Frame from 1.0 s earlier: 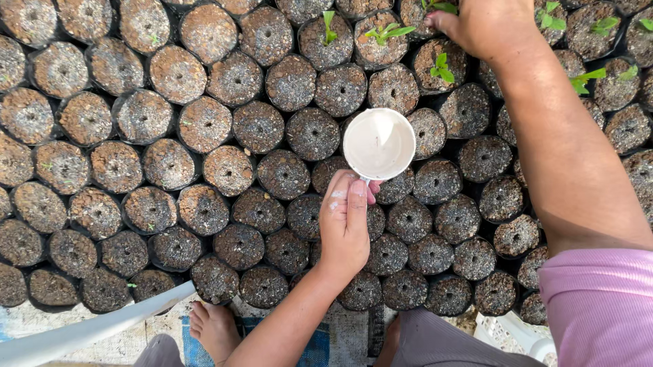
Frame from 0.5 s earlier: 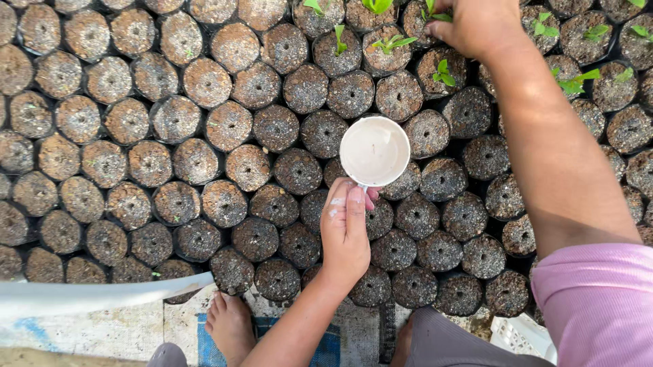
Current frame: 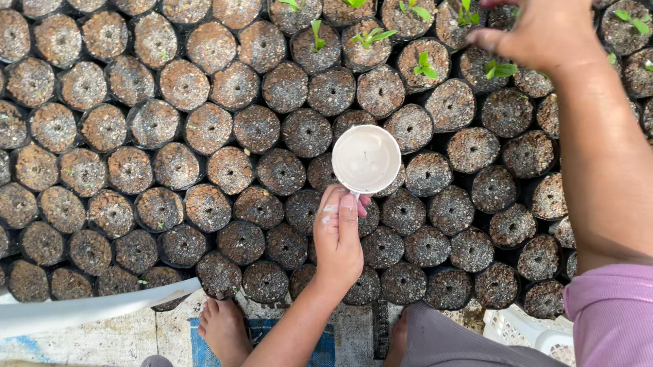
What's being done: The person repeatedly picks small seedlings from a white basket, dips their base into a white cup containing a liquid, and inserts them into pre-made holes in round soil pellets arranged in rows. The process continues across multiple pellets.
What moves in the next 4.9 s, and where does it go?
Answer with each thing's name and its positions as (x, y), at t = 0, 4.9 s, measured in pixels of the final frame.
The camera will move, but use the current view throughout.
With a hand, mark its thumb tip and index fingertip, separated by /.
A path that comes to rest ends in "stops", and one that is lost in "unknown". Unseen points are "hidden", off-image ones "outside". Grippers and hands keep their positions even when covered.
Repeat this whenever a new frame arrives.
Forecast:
white paper cup: (366, 159) (437, 176)
left hand: (350, 197)/(365, 203) (411, 203)/(423, 208)

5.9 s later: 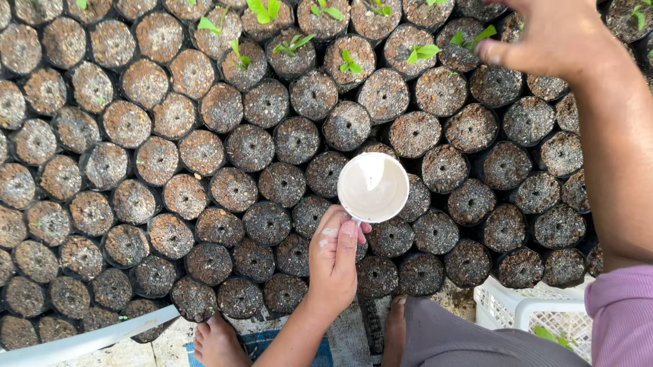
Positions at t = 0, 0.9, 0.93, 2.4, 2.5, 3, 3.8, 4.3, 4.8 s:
white paper cup: (372, 188) (384, 185) (384, 184) (354, 185) (356, 187) (364, 181) (354, 170) (326, 182) (328, 169)
left hand: (351, 222)/(366, 226) (358, 219)/(375, 223) (358, 218)/(375, 222) (332, 218)/(348, 225) (333, 221)/(349, 228) (339, 216)/(354, 225) (328, 207)/(343, 217) (306, 219)/(326, 218) (306, 208)/(326, 213)

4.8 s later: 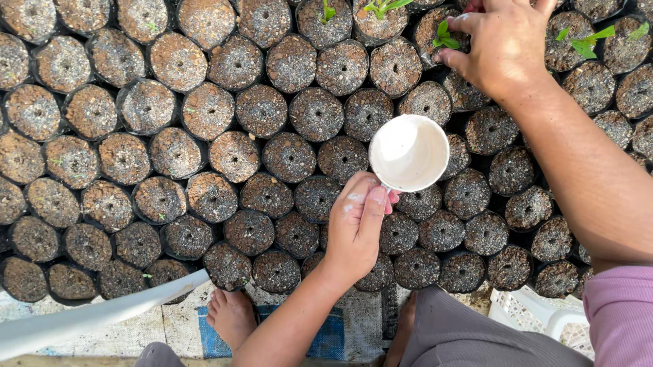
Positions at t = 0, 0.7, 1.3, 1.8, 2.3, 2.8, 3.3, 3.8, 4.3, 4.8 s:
white paper cup: (408, 153) (401, 132) (389, 125) (365, 130) (365, 129) (379, 126) (369, 104) (329, 100) (301, 113) (300, 109)
left hand: (379, 190)/(394, 198) (371, 167)/(387, 176) (362, 164)/(382, 169) (340, 171)/(360, 176) (339, 170)/(357, 181) (354, 166)/(373, 173) (343, 145)/(364, 153) (308, 145)/(332, 154) (285, 159)/(309, 162) (283, 152)/(308, 162)
right hand: (448, 62)/(457, 32) (450, 69)/(455, 42) (446, 56)/(457, 30) (392, 31)/outside (395, 34)/(408, 2) (388, 35)/(407, 1) (396, 34)/(407, 10) (394, 27)/(403, 9) (361, 38)/(363, 11) (349, 35)/(359, 3)

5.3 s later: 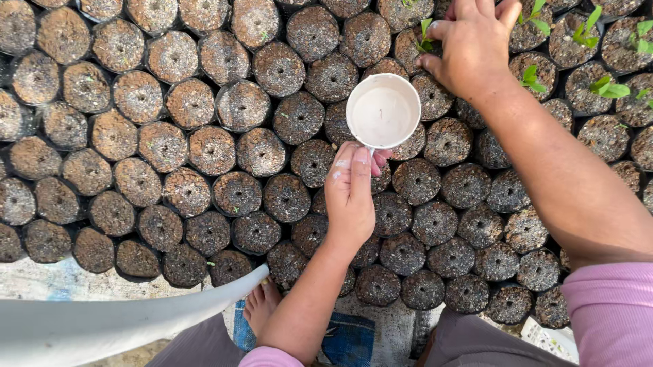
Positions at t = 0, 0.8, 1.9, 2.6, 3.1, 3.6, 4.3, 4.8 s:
white paper cup: (383, 110) (507, 179) (626, 309) (621, 314) (618, 312) (617, 308) (619, 281) (555, 212)
left hand: (363, 150)/(382, 159) (463, 201)/(468, 219) (589, 305)/(565, 323) (588, 312)/(566, 328) (582, 310)/(565, 327) (581, 306)/(559, 323) (577, 282)/(554, 301) (508, 234)/(503, 251)
right hand: (426, 64)/(435, 42) (565, 193)/(573, 191) outside outside outside outside outside (639, 295)/(629, 265)

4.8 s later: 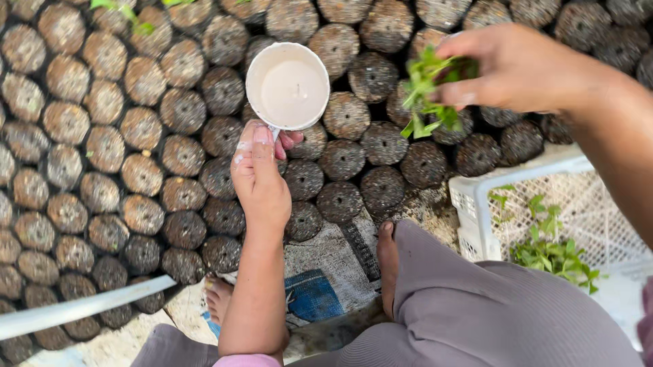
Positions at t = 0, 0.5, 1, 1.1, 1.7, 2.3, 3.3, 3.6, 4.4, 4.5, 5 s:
white paper cup: (288, 87) (247, 127) (279, 122) (280, 119) (319, 121) (328, 116) (327, 118) (326, 121) (316, 120) (312, 119) (302, 112)
small bunch of green seedlings: (428, 92) (364, 109) stops
broad-leaved green seedling: hidden (347, 63) (377, 69) (385, 60) (341, 124) (368, 110) outside outside outside stops
left hand: (261, 131)/(282, 146) (230, 170)/(255, 173) (256, 159)/(278, 164) (256, 156)/(279, 162) (301, 156)/(307, 163) (310, 153)/(315, 159) (303, 147)/(317, 161) (303, 149)/(316, 164) (293, 150)/(307, 165) (288, 151)/(304, 162) (278, 147)/(297, 158)
right hand: (447, 104)/(433, 83) (370, 78)/(346, 60) (393, 87)/(377, 65) (398, 82)/(379, 68) (367, 124)/(338, 108) (395, 117)/(373, 97) outside outside outside outside (415, 119)/(400, 107)

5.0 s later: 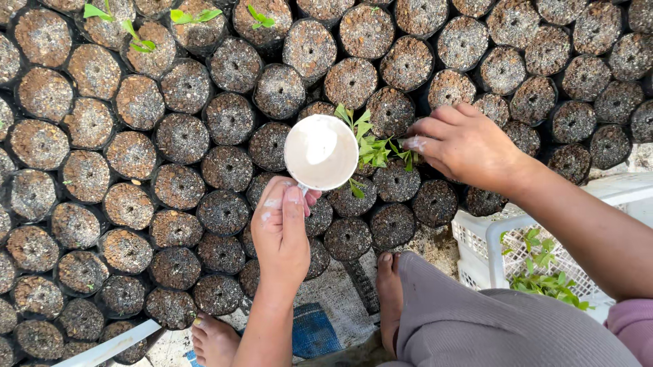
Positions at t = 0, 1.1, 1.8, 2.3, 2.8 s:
white paper cup: (320, 152) (326, 158) (374, 174) (373, 174) (353, 168)
small green seedling: (406, 155) (466, 131) (399, 173) (396, 179) (497, 0)
left hand: (294, 189)/(311, 199) (299, 193)/(315, 205) (355, 207)/(352, 214) (359, 207)/(355, 211) (332, 199)/(333, 209)
right hand: (426, 158)/(412, 145) (459, 142)/(449, 123) (415, 178)/(402, 165) (411, 184)/(396, 170) (465, 50)/(462, 35)

